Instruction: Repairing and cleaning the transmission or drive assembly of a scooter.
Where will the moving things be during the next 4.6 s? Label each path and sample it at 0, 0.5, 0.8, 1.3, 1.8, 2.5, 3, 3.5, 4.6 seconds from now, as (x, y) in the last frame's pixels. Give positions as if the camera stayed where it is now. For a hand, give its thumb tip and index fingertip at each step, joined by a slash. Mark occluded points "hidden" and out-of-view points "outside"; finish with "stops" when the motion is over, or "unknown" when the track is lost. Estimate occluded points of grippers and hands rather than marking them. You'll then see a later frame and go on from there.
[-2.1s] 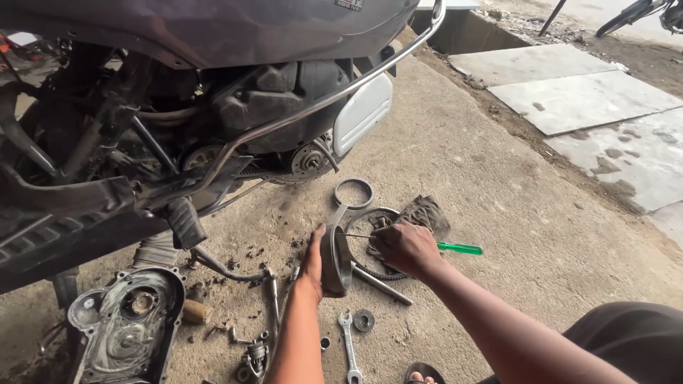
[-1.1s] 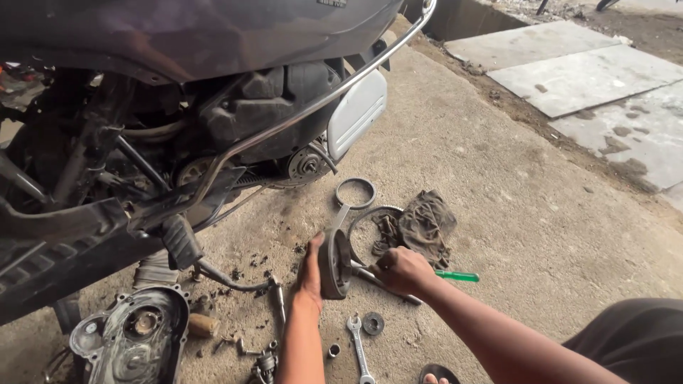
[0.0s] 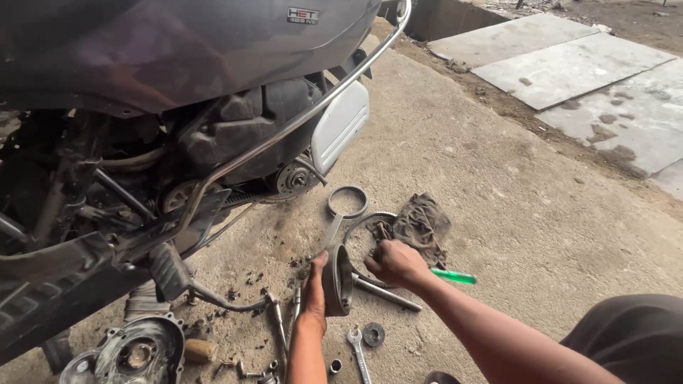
round metal clutch bell: (338, 281) (315, 278) (322, 273) (315, 287) (325, 289) (334, 280) (330, 285) (323, 295) (319, 333)
green-handled screwdriver: (414, 269) (395, 275) (403, 281) (393, 280) (403, 296) (425, 287) (433, 329) (433, 315) (436, 323)
left hand: (320, 258)/(323, 256) (291, 254)/(303, 260) (301, 250)/(314, 256) (300, 262)/(315, 274) (315, 265)/(323, 271) (347, 268)/(329, 266) (344, 276)/(323, 269) (328, 276)/(318, 282) (318, 304)/(303, 315)
right hand: (365, 258)/(387, 275) (356, 279)/(371, 289) (363, 282)/(379, 295) (342, 296)/(363, 301) (351, 310)/(364, 317) (384, 281)/(395, 285) (416, 317)/(415, 317) (408, 310)/(412, 314) (418, 298)/(421, 302)

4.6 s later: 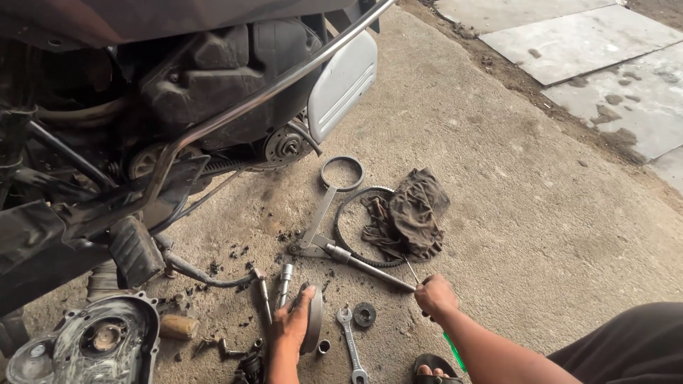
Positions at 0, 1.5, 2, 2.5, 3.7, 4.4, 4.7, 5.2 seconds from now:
round metal clutch bell: (312, 319) (311, 319) (302, 317) (311, 314) (293, 280) (309, 313) (308, 308) (311, 306)
green-handled screwdriver: (435, 314) (437, 316) (423, 305) (385, 274) (365, 279) (407, 320) stops
left hand: (312, 290)/(295, 298) (309, 290)/(297, 301) (301, 293)/(289, 310) (298, 285)/(283, 291) (288, 261)/(281, 262) (305, 282)/(300, 298) (303, 279)/(301, 284) (304, 277)/(304, 295)
right hand: (418, 287)/(421, 291) (416, 286)/(417, 294) (408, 285)/(405, 281) (342, 282)/(336, 282) (343, 267)/(342, 273) (427, 261)/(429, 254) (438, 245)/(437, 240) (431, 219)/(443, 224)

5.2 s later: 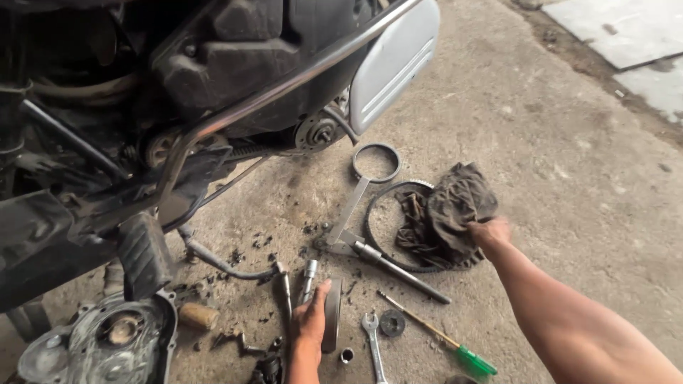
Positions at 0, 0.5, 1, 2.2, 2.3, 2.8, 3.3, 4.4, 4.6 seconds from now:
round metal clutch bell: (331, 315) (326, 304) (346, 234) (369, 257) (371, 254) (333, 238) (340, 250) (339, 255) (337, 254)
dirty brown rag: (452, 214) (472, 145) (491, 241) (444, 304) (439, 302) (456, 266) (452, 263) (448, 253) (446, 258)
left hand: (324, 284)/(323, 300) (317, 276)/(303, 300) (290, 221)/(325, 205) (354, 238)/(364, 225) (356, 235)/(365, 220) (305, 223)/(312, 210) (313, 232)/(322, 225) (311, 239)/(315, 231) (302, 241)/(312, 231)
right hand: (468, 223)/(481, 229) (531, 70)/(523, 68) (473, 135)/(468, 132) (389, 305)/(364, 287) (389, 303)/(365, 287) (496, 205)/(501, 195) (446, 292)/(449, 266) (436, 294)/(421, 288) (437, 275)/(440, 274)

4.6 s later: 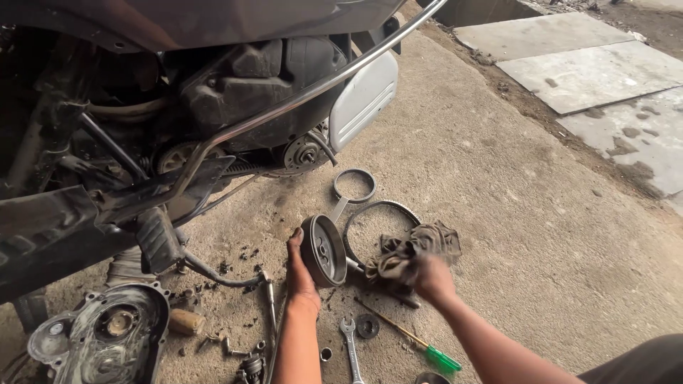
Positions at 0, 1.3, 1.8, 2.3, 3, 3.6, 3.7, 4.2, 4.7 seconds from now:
round metal clutch bell: (323, 251) (332, 242) (309, 242) (307, 244) (335, 234) (336, 246) (331, 249) (308, 254) (314, 318)
dirty brown rag: (416, 257) (400, 270) (385, 254) (411, 258) (411, 253) (414, 262) (413, 262) (416, 249) (416, 249)
left hand: (294, 236)/(301, 232) (320, 222)/(333, 228) (302, 232)/(307, 221) (288, 231)/(290, 226) (311, 221)/(313, 213) (290, 238)/(321, 223) (286, 241)/(320, 224) (268, 252)/(291, 243) (316, 280)/(302, 294)
right hand: (410, 274)/(412, 274) (338, 286)/(334, 268) (395, 213)/(381, 201) (526, 101)/(472, 84) (399, 279)/(402, 273) (395, 280)/(396, 274) (397, 302)/(412, 291) (411, 277)/(410, 273) (408, 325)/(407, 326)

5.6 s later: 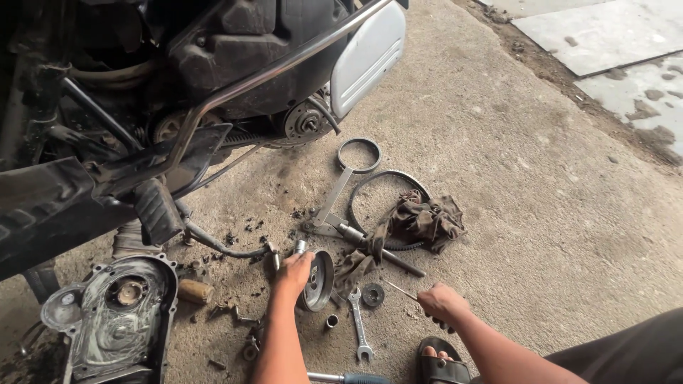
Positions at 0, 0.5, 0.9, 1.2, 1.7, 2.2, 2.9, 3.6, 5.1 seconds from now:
round metal clutch bell: (315, 282) (318, 280) (318, 279) (318, 279) (319, 280) (324, 275) (328, 272) (325, 273) (322, 269)
green-handled screwdriver: (435, 309) (430, 305) (432, 311) (434, 312) (428, 309) (416, 321) (390, 275) (385, 279) (381, 277)
left hand: (312, 254)/(308, 257) (311, 252)/(306, 253) (310, 252)/(304, 254) (315, 252)/(308, 252) (317, 252)/(312, 253) (329, 250)/(320, 246) (330, 248)/(320, 247) (329, 250)/(319, 247) (316, 245)/(308, 247)
right hand: (426, 299)/(430, 315) (416, 295)/(418, 298) (427, 301)/(429, 295) (430, 306)/(429, 306) (418, 294)/(422, 291) (409, 314)/(403, 315) (377, 269)/(366, 269) (370, 289)/(363, 288) (368, 282)/(365, 285)

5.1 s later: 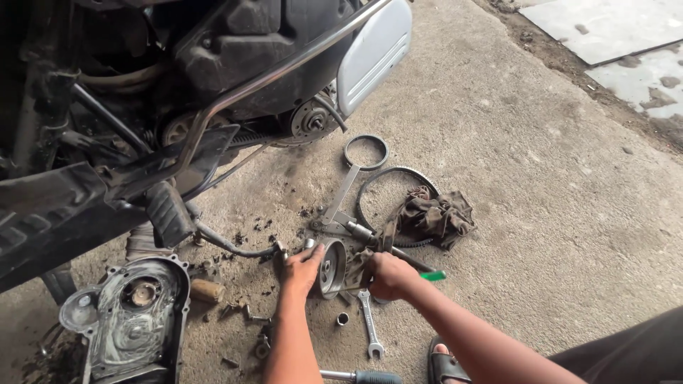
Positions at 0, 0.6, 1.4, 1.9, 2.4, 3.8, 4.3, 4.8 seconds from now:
green-handled screwdriver: (390, 276) (409, 269) (437, 277) (437, 281) (435, 282) (445, 294) (435, 287) hidden
left hand: (323, 244)/(316, 245) (331, 245)/(322, 246) stops
right hand: (377, 281)/(374, 283) (384, 277)/(376, 274) (424, 269)/(416, 263) (425, 273)/(425, 272) (424, 273)/(422, 271) (427, 281)/(435, 282) (414, 281)/(429, 276) (453, 295)/(455, 294)

